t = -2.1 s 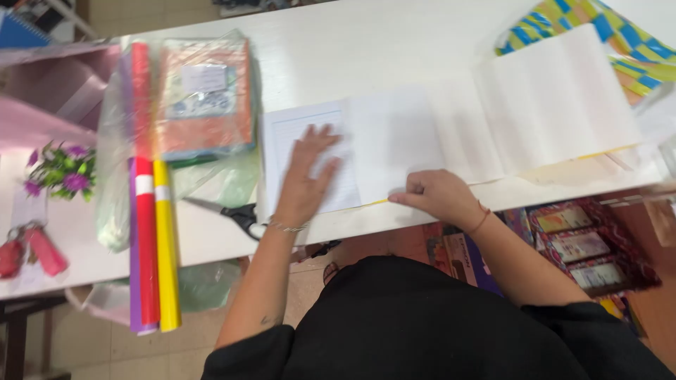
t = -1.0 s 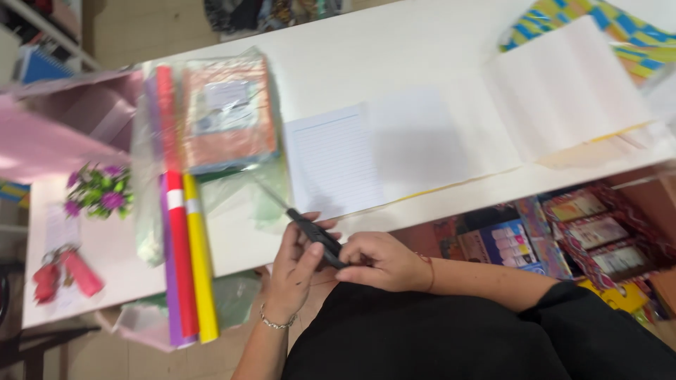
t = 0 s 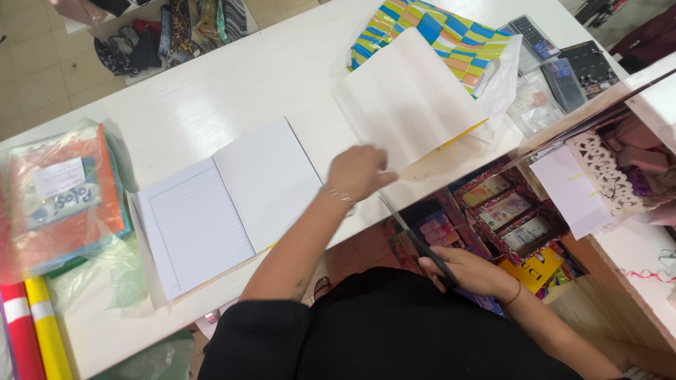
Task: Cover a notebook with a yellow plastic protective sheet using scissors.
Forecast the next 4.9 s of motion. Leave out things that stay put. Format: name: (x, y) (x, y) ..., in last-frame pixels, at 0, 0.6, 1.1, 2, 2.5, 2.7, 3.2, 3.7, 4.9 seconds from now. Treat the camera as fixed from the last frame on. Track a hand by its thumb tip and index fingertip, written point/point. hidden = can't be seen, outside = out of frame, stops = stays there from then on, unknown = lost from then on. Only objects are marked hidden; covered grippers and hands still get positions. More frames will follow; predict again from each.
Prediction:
black-handled scissors: (416, 241) (387, 224) (372, 213) (358, 200) (360, 193) (364, 199) (331, 136) (326, 128) (320, 124)
large yellow plastic sheet: (407, 100) (404, 92) (403, 93) (399, 97) (399, 95) (398, 94) (398, 93) (397, 92) (387, 90)
left hand: (397, 177)/(384, 170) (398, 167)/(390, 166) (391, 168)/(388, 173) (390, 163)/(385, 168) (391, 162)/(388, 163) (391, 159)/(387, 162) (392, 158)/(388, 161) (391, 155)/(386, 158) (385, 151)/(380, 156)
right hand: (419, 258)/(428, 276) (381, 245)/(399, 262) (377, 230)/(397, 246) (368, 208)/(386, 229) (371, 194)/(388, 210) (376, 190)/(391, 204) (382, 184)/(393, 189) (384, 179)/(392, 184) (384, 175)/(393, 178)

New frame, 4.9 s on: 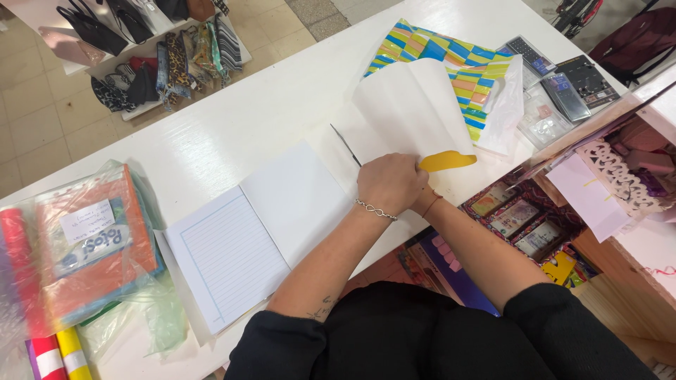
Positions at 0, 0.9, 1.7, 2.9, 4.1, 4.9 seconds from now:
black-handled scissors: (351, 151) (400, 191) (400, 191) (428, 170) (415, 163) (415, 163)
lined notebook: (265, 226) (265, 226) (265, 226) (265, 226) (270, 220) (288, 224)
large yellow plastic sheet: (412, 114) (414, 92) (506, 99) (487, 88) stops
white-backed yellow cover sheet: (336, 165) (336, 165) (336, 165) (336, 165) (233, 293) (206, 294)
left hand: (417, 173)/(409, 177) (409, 149)/(406, 143) (478, 216)/(471, 206) (360, 263)/(322, 246) (203, 250)/(204, 228) (196, 269)/(135, 260)
right hand: (404, 193)/(413, 196) (404, 196)/(416, 194) (509, 145)/(549, 117) (431, 200)/(427, 183) (384, 214)/(377, 206) (325, 259)/(321, 232)

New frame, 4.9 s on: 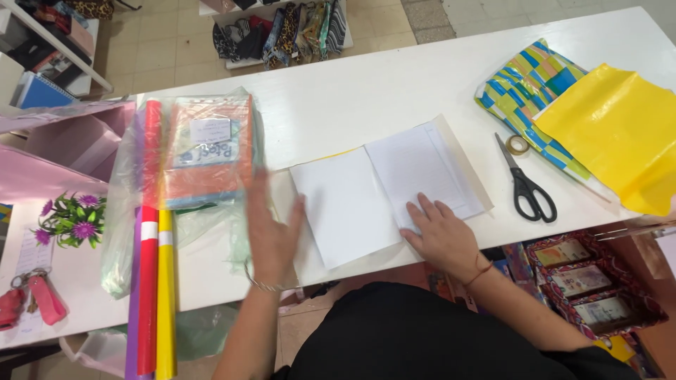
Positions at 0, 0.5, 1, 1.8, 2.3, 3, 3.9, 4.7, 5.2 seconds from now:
left hand: (302, 197)/(262, 169) (391, 280)/(396, 265) (402, 271)/(386, 242) (396, 234)/(392, 215) (398, 233)/(391, 212) (408, 228)/(399, 211) (413, 225)/(403, 209) (422, 220)/(414, 206) (424, 221)/(424, 208)
right hand: (400, 239)/(403, 213) (419, 238)/(407, 207) (432, 228)/(422, 196) (463, 201)/(455, 186) (472, 200)/(469, 186) (474, 189)/(478, 166) (491, 166)/(476, 172) (508, 161)/(481, 159) (492, 172)/(480, 166)

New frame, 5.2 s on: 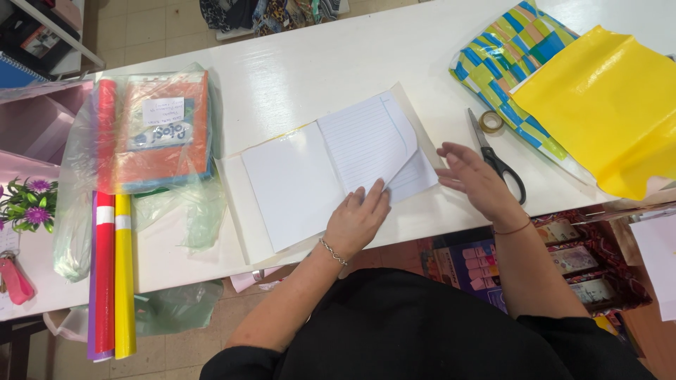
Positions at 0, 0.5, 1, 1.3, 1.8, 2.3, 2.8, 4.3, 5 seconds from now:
white-backed yellow cover sheet: (242, 208) (241, 207) (243, 206) (242, 206) (241, 207) (242, 207) (239, 205) (237, 191) (237, 190)
left hand: (385, 205)/(386, 192) (386, 205)/(386, 190) (383, 203)/(382, 189) (382, 203)/(381, 190) (379, 203)/(381, 189) (373, 203)/(380, 192) (365, 201)/(374, 189) (352, 199)/(361, 185) (351, 203)/(358, 186)
right hand: (450, 155)/(445, 146) (459, 155)/(450, 141) (425, 182)/(434, 150) (426, 180)/(435, 148) (431, 180)/(436, 150) (395, 207)/(390, 198) (371, 218)/(365, 213) (359, 208)/(363, 203) (356, 204)/(359, 199)

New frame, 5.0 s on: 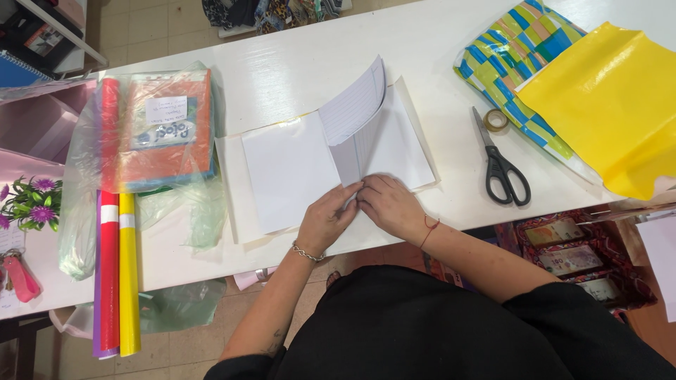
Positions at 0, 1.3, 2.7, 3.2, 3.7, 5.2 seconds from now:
left hand: (354, 203)/(360, 186) (344, 208)/(363, 185) (359, 205)/(356, 188) (359, 205)/(355, 188) (363, 208)/(356, 187) (372, 202)/(357, 190)
right hand: (359, 203)/(362, 199) (360, 207)/(362, 201) (394, 201)/(391, 192) (391, 200)/(393, 192) (400, 193)/(405, 190) (419, 190)/(420, 176)

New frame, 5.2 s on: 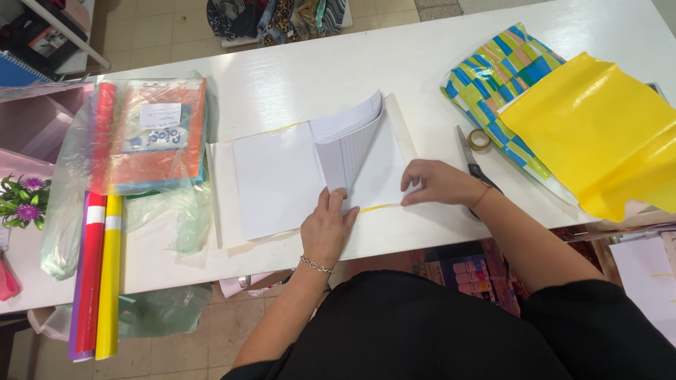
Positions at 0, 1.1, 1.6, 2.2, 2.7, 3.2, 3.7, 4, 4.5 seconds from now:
left hand: (356, 212)/(343, 200) (355, 210)/(345, 200) (355, 210)/(346, 199) (353, 210)/(345, 198) (353, 210)/(344, 198) (354, 209)/(346, 197) (354, 208)/(346, 197) (354, 209)/(346, 197) (357, 208)/(382, 192)
right hand: (401, 202)/(404, 189) (417, 197)/(421, 191) (389, 251)/(378, 227) (385, 255)/(381, 208) (398, 248)/(399, 199) (379, 246)/(378, 206) (367, 253)/(370, 205) (404, 235)/(411, 194) (404, 237)/(411, 197)

